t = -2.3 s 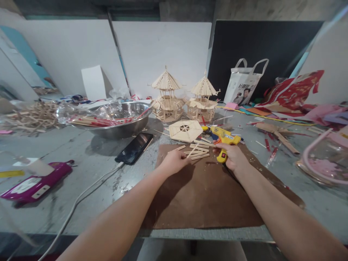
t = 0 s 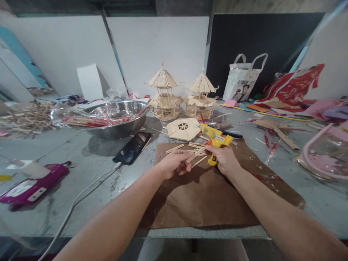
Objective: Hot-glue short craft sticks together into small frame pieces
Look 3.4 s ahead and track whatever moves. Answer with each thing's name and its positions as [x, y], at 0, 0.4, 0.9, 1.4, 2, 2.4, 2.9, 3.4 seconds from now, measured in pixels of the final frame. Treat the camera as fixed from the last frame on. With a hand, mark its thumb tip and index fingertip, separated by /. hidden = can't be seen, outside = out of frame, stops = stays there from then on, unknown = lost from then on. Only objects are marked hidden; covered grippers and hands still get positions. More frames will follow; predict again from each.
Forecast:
yellow hot glue gun: [217, 138] [221, 137] [214, 137] [208, 145] [207, 145] [208, 144] [209, 142] [212, 139]
short wooden craft stick: [195, 155] [198, 152] [189, 139] [185, 138] stops
left hand: [194, 152]/[199, 159] [195, 156]/[196, 160] [185, 146]/[185, 149] [181, 143]/[182, 147] stops
right hand: [206, 147]/[208, 142] [210, 143]/[212, 139] [205, 145]/[206, 145] [202, 152]/[202, 147] [200, 152]/[201, 147] [201, 151]/[201, 146] [202, 149]/[203, 144] [205, 145]/[206, 141]

